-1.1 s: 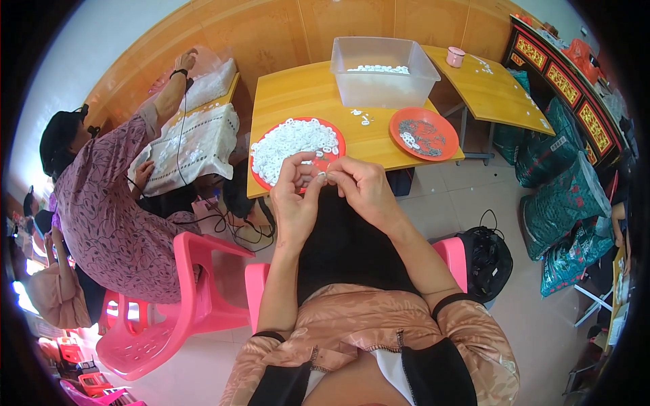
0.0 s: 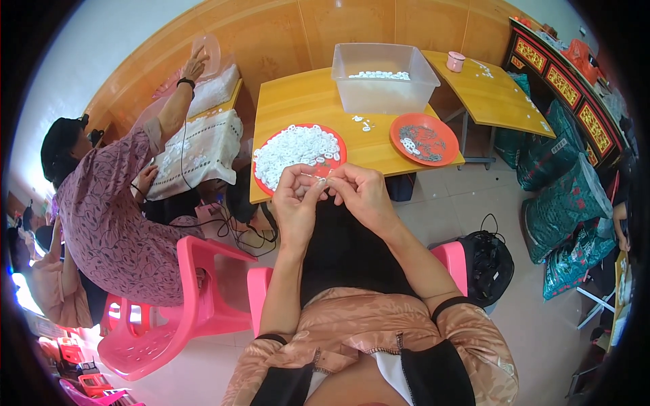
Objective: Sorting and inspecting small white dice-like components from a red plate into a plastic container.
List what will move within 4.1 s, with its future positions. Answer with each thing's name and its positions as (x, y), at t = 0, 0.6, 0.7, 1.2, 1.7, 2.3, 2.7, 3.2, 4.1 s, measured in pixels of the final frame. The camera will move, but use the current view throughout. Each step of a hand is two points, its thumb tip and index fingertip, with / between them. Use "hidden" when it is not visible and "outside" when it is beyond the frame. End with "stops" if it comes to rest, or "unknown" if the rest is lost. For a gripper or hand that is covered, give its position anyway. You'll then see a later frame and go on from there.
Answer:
small white plastic part with metal insert: (323, 181) hidden hidden hidden hidden (306, 164) (310, 170) (316, 178) (333, 187)
small white plastic part with holes: hidden hidden hidden hidden hidden (312, 149) (318, 159) (325, 169) (338, 180)
left hand: (325, 182)/(315, 170) (271, 158)/(263, 151) (261, 157)/(255, 151) (254, 155)/(249, 150) (257, 154)/(251, 151) (304, 164)/(297, 152) (308, 170)/(302, 156) (317, 179)/(310, 166) (334, 190)/(325, 171)
right hand: (335, 180)/(333, 183) (346, 141)/(344, 142) (340, 140)/(340, 141) (316, 150)/(318, 151) (320, 151)/(320, 152) (322, 149)/(316, 145) (331, 156)/(321, 153) (337, 166)/(329, 162) (351, 182)/(344, 169)

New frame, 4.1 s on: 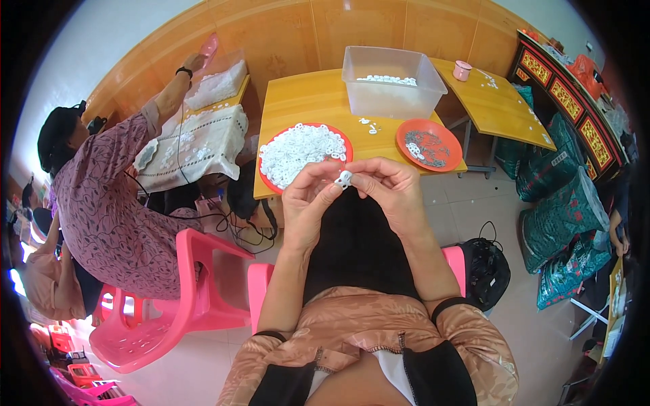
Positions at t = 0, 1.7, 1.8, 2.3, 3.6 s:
small white plastic part with holes: (345, 177) (339, 177) (339, 177) (338, 179) (311, 150)
left hand: (340, 186)/(333, 167) (337, 184)/(345, 170) (335, 180)/(346, 169) (328, 182)/(343, 166) (306, 153)/(315, 140)
right hand: (358, 179)/(353, 166) (351, 181)/(342, 191) (345, 187)/(344, 193) (341, 190)/(345, 175) (322, 152)/(319, 162)

